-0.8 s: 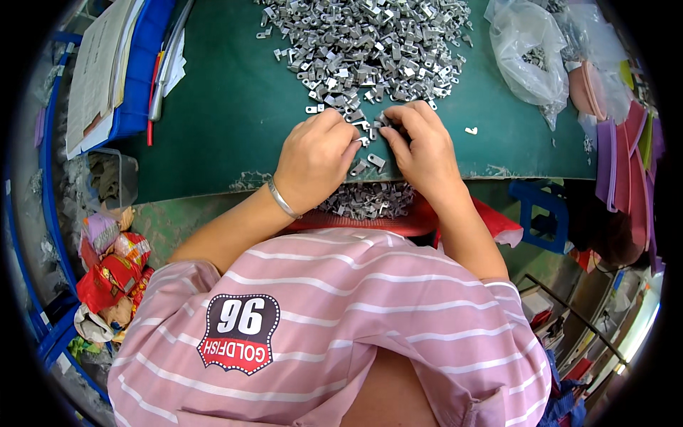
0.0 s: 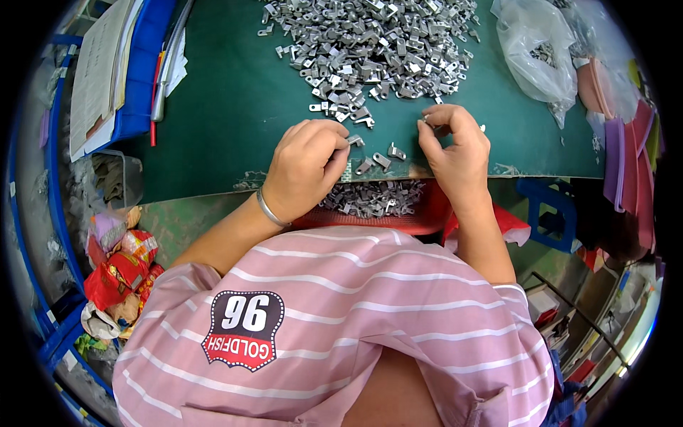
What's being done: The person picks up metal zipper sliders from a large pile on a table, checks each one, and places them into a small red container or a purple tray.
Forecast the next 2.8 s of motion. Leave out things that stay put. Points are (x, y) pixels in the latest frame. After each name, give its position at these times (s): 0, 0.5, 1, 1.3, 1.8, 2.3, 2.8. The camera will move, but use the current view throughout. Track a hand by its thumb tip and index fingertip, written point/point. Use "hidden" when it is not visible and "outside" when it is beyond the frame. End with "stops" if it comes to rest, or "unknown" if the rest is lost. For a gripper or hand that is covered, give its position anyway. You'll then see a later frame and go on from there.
silver metal slider piece: (355, 141) (362, 147) (362, 149) (362, 149) (362, 149) (365, 154) hidden
silver metal slider piece: (426, 120) (408, 136) (405, 140) (403, 143) (400, 148) (400, 148) hidden
silver metal slider piece: hidden hidden (363, 130) (353, 136) (352, 139) (353, 152) hidden
silver metal slider piece: hidden hidden (362, 114) (364, 111) (397, 136) (397, 136) hidden
left hand: (344, 150)/(344, 144) (343, 151)/(352, 144) (352, 136)/(356, 130) (341, 142)/(346, 138) (348, 149)/(348, 129) (360, 178)/(360, 140) (377, 172)/(383, 153)
right hand: (420, 123)/(432, 118) (420, 148)/(420, 135) (371, 131)/(375, 124) (366, 115)/(372, 108) (426, 133)/(420, 111) (427, 146)/(425, 123) (389, 171)/(390, 163)

